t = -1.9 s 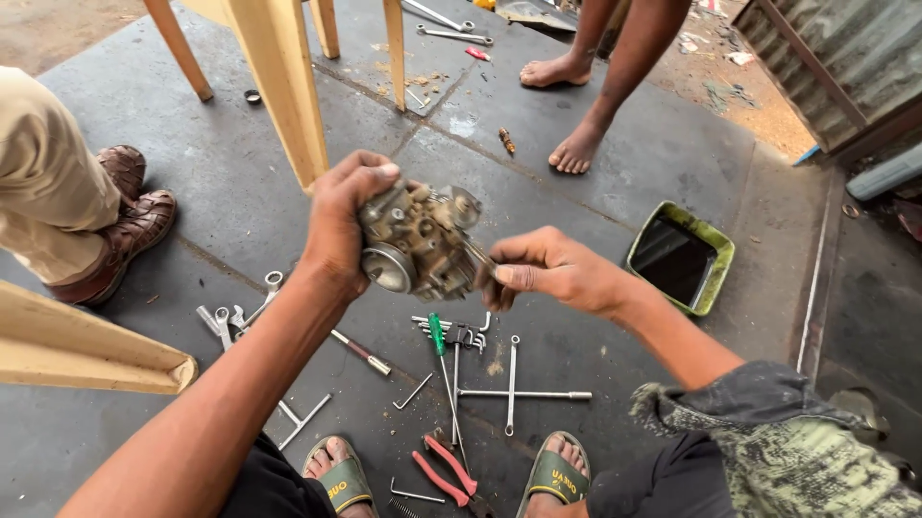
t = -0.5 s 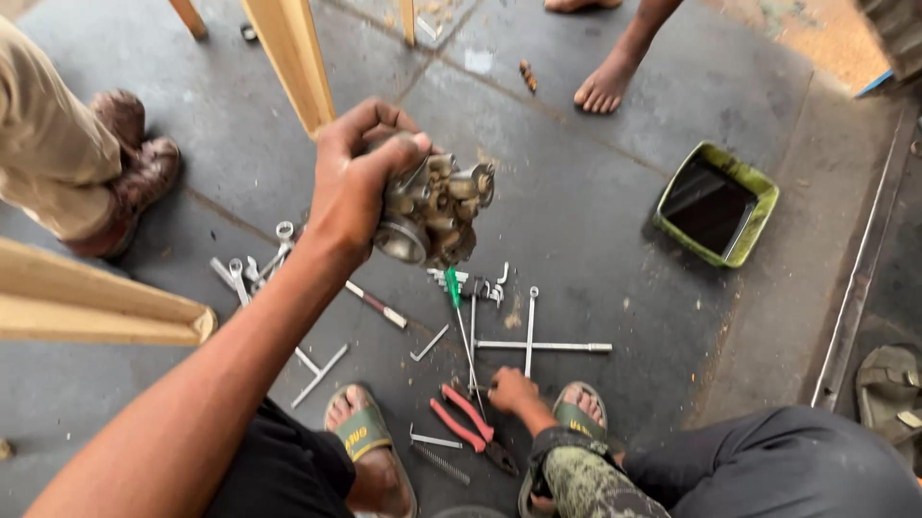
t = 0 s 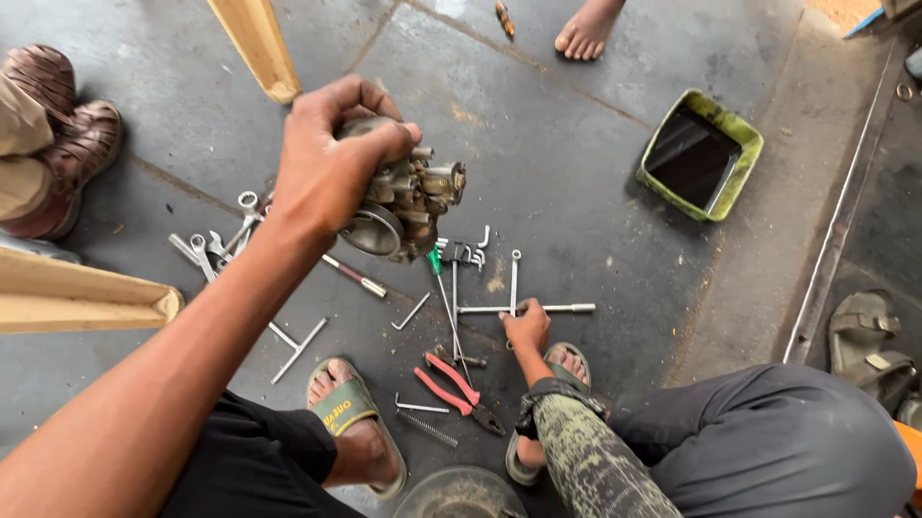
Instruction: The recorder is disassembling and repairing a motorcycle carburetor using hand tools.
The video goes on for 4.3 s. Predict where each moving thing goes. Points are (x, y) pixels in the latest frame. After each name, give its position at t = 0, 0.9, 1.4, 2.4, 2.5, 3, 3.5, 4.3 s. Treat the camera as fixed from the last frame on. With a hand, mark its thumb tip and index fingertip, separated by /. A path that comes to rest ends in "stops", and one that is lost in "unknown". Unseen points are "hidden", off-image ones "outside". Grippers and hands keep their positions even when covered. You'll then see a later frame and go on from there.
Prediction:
metal motorcycle carburetor: (403, 201) (379, 154) (377, 128) (385, 129) (387, 128) (383, 222) (413, 244) (454, 198)
silver offset ring spanner: (514, 295) (535, 134) (502, 258) (493, 277) (497, 278) (581, 267) (582, 156) (607, 188)
left hand: (405, 134)/(393, 131) (338, 97)/(337, 80) (365, 103)/(342, 67) (388, 97)/(364, 70) (389, 96)/(361, 71) (368, 124)/(382, 126) (429, 187)/(440, 190) (417, 164)/(444, 109)
right hand: (501, 313)/(519, 308) (553, 132)/(527, 154) (511, 214)/(503, 265) (501, 206)/(482, 267) (499, 207)/(482, 264) (513, 250)/(539, 249) (557, 146)/(538, 145) (506, 184)/(505, 188)

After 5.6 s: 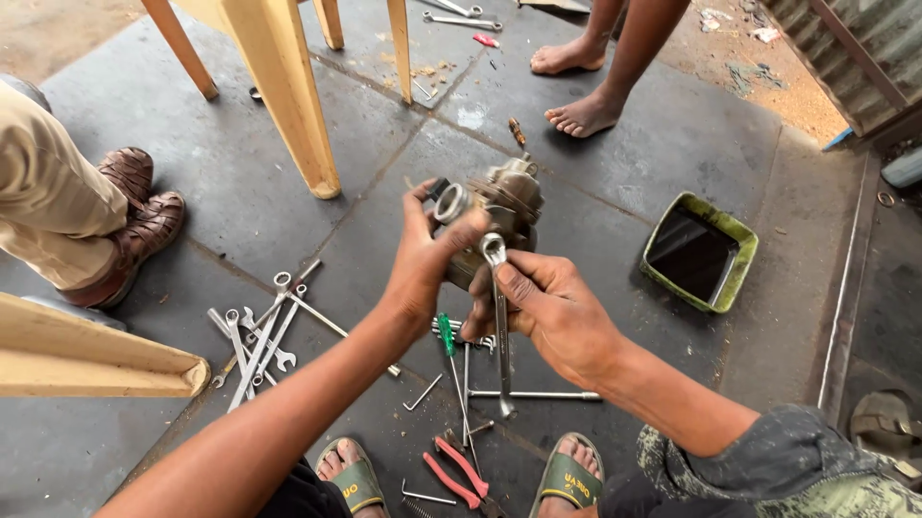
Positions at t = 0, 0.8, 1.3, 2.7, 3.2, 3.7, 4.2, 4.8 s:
metal motorcycle carburetor: (487, 220) (487, 216) (486, 266) (479, 220) (474, 255) (471, 286) (474, 283) (484, 281)
silver offset ring spanner: (501, 328) (519, 320) (584, 293) (530, 307) (564, 250) (545, 262) (558, 251) (557, 252)
left hand: (469, 219)/(434, 182) (489, 226)/(429, 165) (512, 269)/(466, 216) (483, 217)/(428, 168) (486, 226)/(438, 211) (492, 237)/(441, 217) (500, 244)/(475, 232) (503, 293)/(490, 228)
right hand: (499, 267)/(476, 292) (505, 269)/(494, 304) (525, 295)/(537, 310) (502, 273)/(500, 287) (530, 269)/(546, 269) (498, 262)/(504, 245) (511, 261)/(523, 246) (513, 260)/(521, 248)

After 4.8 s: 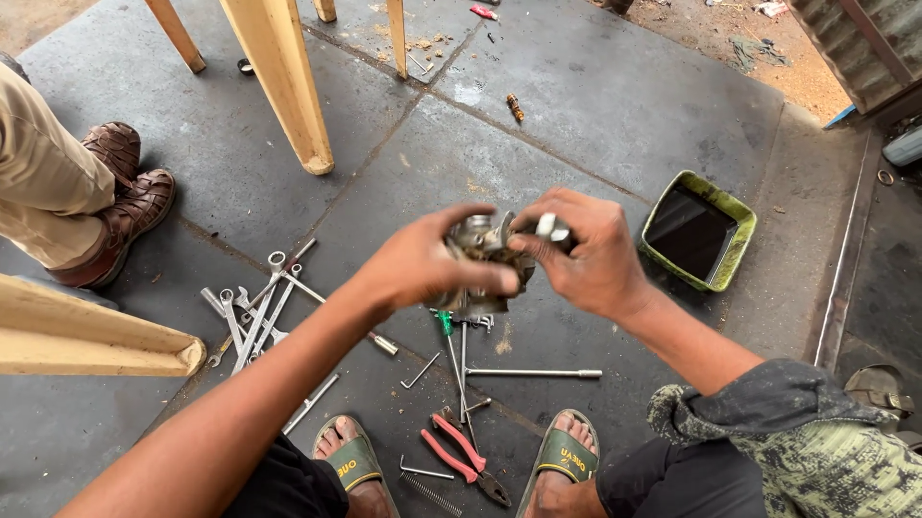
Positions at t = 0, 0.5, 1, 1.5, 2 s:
silver offset ring spanner: (555, 233) (553, 242) (555, 254) (558, 242) (558, 228)
left hand: (500, 275)/(486, 209) (511, 272)/(488, 227) (503, 261)/(502, 228) (502, 252)/(492, 220) (498, 233)/(501, 224)

